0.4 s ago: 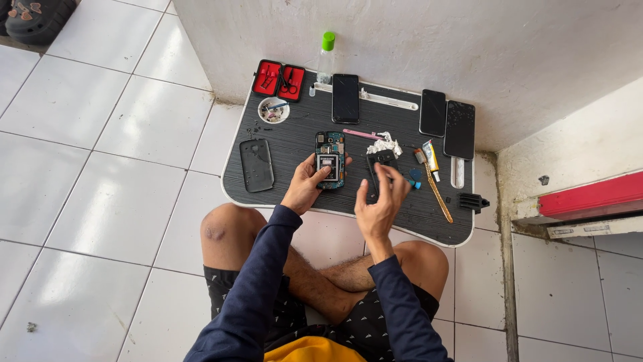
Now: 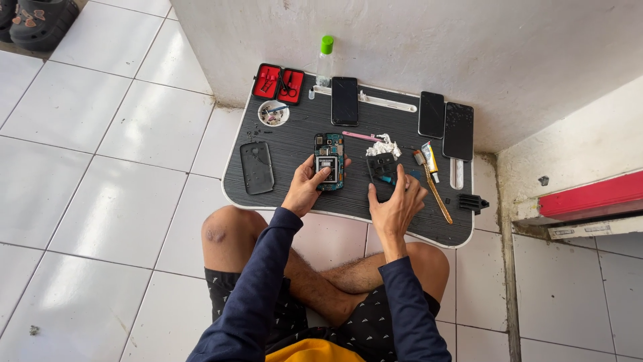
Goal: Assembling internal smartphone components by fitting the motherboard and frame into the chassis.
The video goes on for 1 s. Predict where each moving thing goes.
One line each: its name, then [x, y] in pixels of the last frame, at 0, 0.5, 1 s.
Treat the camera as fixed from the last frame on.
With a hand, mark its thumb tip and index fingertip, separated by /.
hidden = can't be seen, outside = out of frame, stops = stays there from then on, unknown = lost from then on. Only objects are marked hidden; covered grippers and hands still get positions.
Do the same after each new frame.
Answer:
black plastic phone midframe: [384, 176] [381, 175] [367, 170]
right hand: [373, 188]/[399, 168] [386, 183]/[395, 167] [355, 179]/[379, 164]

